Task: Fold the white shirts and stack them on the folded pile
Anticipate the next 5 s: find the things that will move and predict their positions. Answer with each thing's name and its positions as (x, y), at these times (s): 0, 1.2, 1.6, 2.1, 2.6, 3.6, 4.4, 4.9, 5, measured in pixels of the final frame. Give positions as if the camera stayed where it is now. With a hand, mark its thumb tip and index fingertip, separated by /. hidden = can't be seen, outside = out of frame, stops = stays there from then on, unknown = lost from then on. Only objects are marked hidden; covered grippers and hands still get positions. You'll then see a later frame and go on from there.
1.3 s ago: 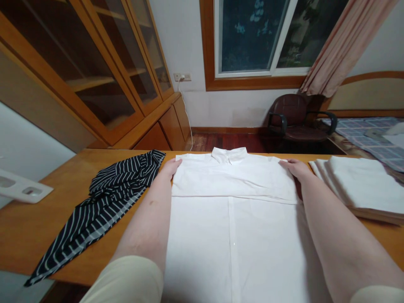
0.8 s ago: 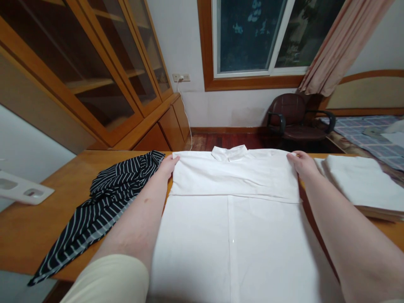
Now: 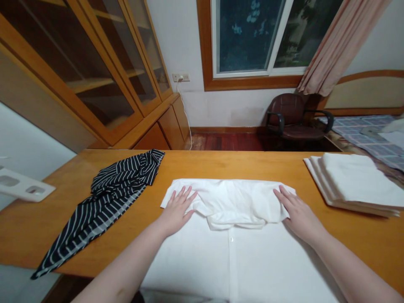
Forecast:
white collared shirt: (232, 240) (232, 216) (231, 216) (231, 220) (231, 220) (233, 224) stops
left hand: (191, 210)/(196, 192) (201, 183)/(203, 174) (189, 175)/(196, 173) (190, 187)/(192, 188) (174, 165)/(173, 164) (179, 175)/(179, 179) (200, 176)/(199, 166) (207, 180)/(202, 167) (205, 177)/(200, 166)
right hand: (289, 213)/(275, 191) (279, 176)/(273, 165) (289, 175)/(279, 167) (284, 184)/(283, 186) (293, 167)/(292, 174) (289, 173)/(286, 178) (272, 177)/(275, 166) (252, 183)/(252, 171) (251, 181)/(252, 169)

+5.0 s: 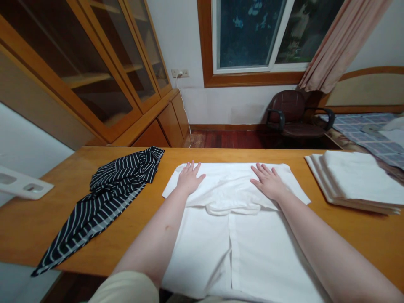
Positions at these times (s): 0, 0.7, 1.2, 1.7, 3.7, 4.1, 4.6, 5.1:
white collared shirt: (234, 221) (234, 215) (234, 206) stops
left hand: (205, 175)/(200, 163) (196, 175)/(189, 164) (195, 173)/(189, 163) (164, 176)/(166, 177) (171, 177)/(172, 170) (179, 178)/(172, 177) (172, 179)/(168, 178) (176, 180)/(169, 181)
right hand: (252, 179)/(252, 167) (264, 175)/(275, 164) (259, 178)/(262, 168) (288, 176)/(289, 178) (297, 175)/(298, 170) (284, 176)/(292, 183) (293, 177)/(297, 183) (292, 182)/(298, 184)

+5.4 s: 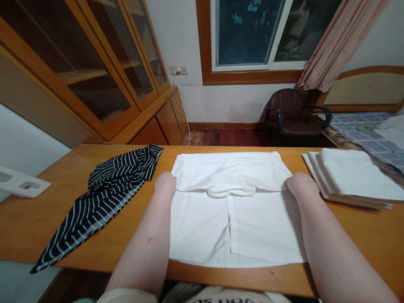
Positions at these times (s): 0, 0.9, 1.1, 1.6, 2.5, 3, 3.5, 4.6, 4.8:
left hand: (174, 178)/(169, 178) (171, 178)/(169, 179) (171, 176)/(166, 176) (170, 171)/(171, 174) (176, 174)/(176, 177) (173, 175)/(172, 174) (214, 191)/(214, 190) (211, 195)/(216, 196) (218, 192)/(220, 191)
right hand: (292, 181)/(293, 181) (287, 173)/(291, 177) (286, 172)/(294, 174) (292, 170)/(291, 173) (286, 172)/(289, 174) (285, 174)/(287, 179) (250, 186)/(249, 188) (250, 193)/(249, 196) (245, 190)/(245, 189)

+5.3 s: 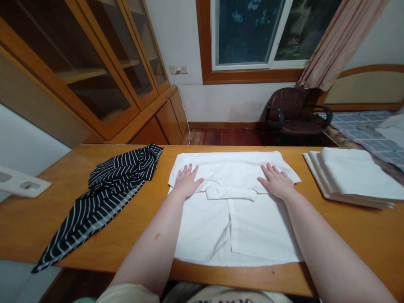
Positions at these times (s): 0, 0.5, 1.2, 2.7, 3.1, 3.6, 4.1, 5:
left hand: (202, 177)/(197, 167) (191, 171)/(181, 163) (191, 172)/(177, 164) (183, 160)/(174, 148) (198, 159)/(196, 150) unknown
right hand: (259, 177)/(263, 166) (269, 168)/(283, 161) (258, 162)/(268, 153) (264, 160)/(274, 154) (263, 160)/(274, 154) (236, 171)/(234, 160) (268, 154)/(278, 151) (264, 155)/(267, 149)

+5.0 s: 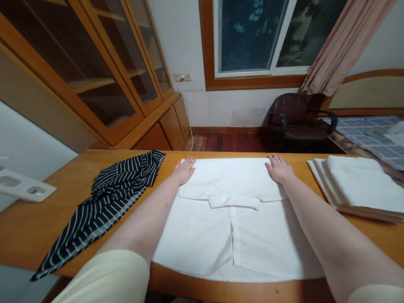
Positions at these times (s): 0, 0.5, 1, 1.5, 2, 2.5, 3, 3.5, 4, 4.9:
left hand: (194, 167)/(194, 159) (195, 169)/(194, 160) (218, 213)/(221, 211) (227, 261)/(231, 241) (236, 246)/(239, 237) (243, 246)/(245, 220) (244, 248)/(245, 219) (202, 163)/(198, 155) (199, 166)/(199, 161) (175, 190)/(185, 183)
right hand: (267, 162)/(270, 156) (266, 165)/(270, 161) (241, 229)/(240, 223) (245, 251)/(245, 256) (239, 271)/(237, 271) (246, 201)/(246, 202) (245, 168)/(248, 159) (256, 162)/(264, 155) (263, 166)/(267, 158) (302, 190)/(298, 189)

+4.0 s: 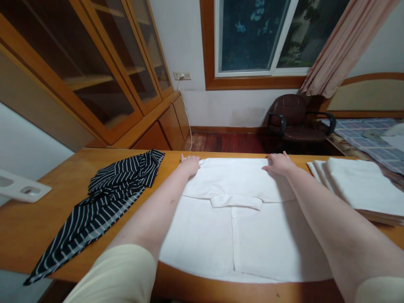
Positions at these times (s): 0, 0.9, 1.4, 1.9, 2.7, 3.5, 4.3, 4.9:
white collared shirt: (237, 212) (238, 212) (238, 219) (237, 221) (234, 187) (235, 180) (232, 184) (233, 184)
left hand: (198, 167)/(199, 162) (174, 191)/(184, 185) (180, 233)/(186, 234) (180, 237)/(178, 246) (185, 193)/(185, 192) (213, 193)/(222, 183) (208, 198)/(212, 196) (218, 203)/(220, 201)
right hand: (263, 168)/(266, 160) (302, 193)/(299, 192) (306, 228)/(296, 225) (306, 233)/(300, 234) (273, 201)/(280, 201) (258, 193)/(249, 180) (256, 202)/(245, 199) (256, 204)/(255, 205)

